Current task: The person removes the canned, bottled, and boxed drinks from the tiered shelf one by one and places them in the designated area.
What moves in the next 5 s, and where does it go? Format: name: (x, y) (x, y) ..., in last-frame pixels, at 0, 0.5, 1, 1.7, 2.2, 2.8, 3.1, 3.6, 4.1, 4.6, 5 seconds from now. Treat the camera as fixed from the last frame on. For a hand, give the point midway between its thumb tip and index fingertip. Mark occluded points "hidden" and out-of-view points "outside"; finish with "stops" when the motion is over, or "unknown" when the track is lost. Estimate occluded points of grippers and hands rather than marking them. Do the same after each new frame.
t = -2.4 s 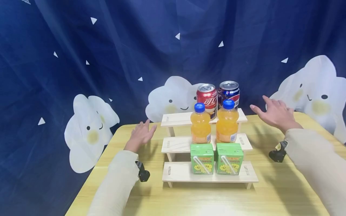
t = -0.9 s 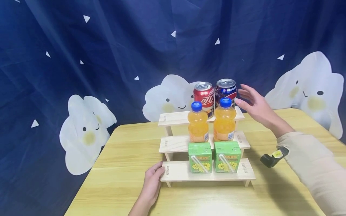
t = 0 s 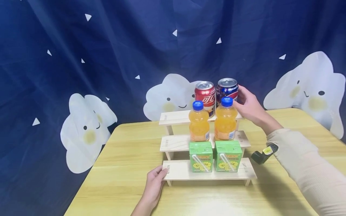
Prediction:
blue Pepsi can: (227, 94) (227, 93) (228, 93) (232, 93) (235, 93) (238, 93) (242, 94) (247, 94) (255, 94) (260, 104) (265, 112)
right hand: (231, 92) (229, 94) (229, 94) (235, 93) (237, 92) (239, 92) (243, 92) (248, 92) (255, 93) (260, 103) (266, 112)

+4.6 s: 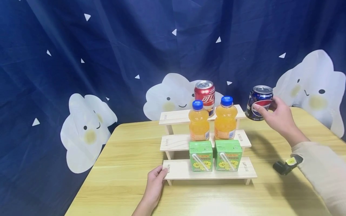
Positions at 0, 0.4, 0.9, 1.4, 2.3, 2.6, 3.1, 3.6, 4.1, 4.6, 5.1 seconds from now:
blue Pepsi can: (259, 103) (264, 111) (269, 120) (271, 122) (271, 123) stops
right hand: (260, 102) (266, 111) (272, 118) (275, 121) (276, 123) (276, 123) (277, 123) (282, 109) (274, 97) (250, 91) (231, 94)

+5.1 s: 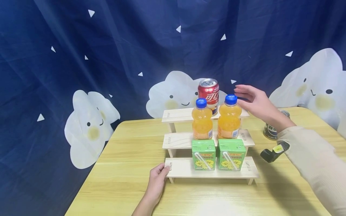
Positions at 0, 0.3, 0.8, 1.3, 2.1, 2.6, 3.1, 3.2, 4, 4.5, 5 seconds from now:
red Coca-Cola can: (209, 95) (209, 95) (209, 95) (209, 95) (209, 95) (209, 95) (210, 95) (210, 94) (218, 91) (226, 89) (233, 88)
right hand: (235, 93) (228, 94) (220, 94) (214, 95) (208, 98) (209, 99) (210, 98) (211, 98) (218, 94) (228, 93) (235, 91)

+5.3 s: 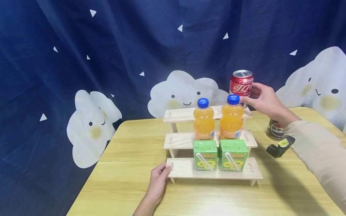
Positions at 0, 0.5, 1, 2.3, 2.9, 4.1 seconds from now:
red Coca-Cola can: (241, 87) (252, 88) (264, 87) (306, 94) (312, 100) (306, 120)
right hand: (242, 91) (251, 91) (265, 90) (301, 97) (308, 104) (305, 125)

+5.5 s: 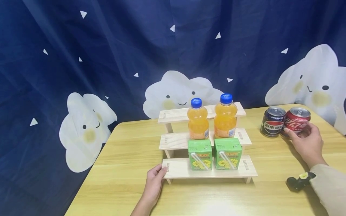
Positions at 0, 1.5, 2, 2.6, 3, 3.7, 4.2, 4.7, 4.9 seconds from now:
orange juice bottle with blue cap: (225, 116) (225, 116) (225, 116) (225, 116) (225, 116) (226, 117) (226, 117) (231, 117) (234, 117)
right hand: (297, 126) (301, 112) (259, 117) (237, 121) (230, 121) (226, 123) (224, 123) (228, 123) (232, 124)

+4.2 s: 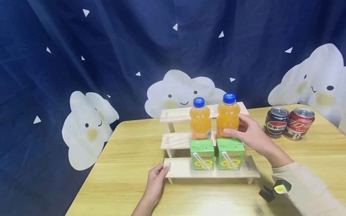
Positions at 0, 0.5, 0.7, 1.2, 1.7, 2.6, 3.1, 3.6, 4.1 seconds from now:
orange juice bottle with blue cap: (228, 116) (233, 117) (237, 117) (246, 118) (261, 119) (280, 124) (280, 127) (278, 130) (278, 130)
right hand: (226, 123) (230, 123) (234, 124) (244, 124) (258, 125) (277, 128) (278, 130) stops

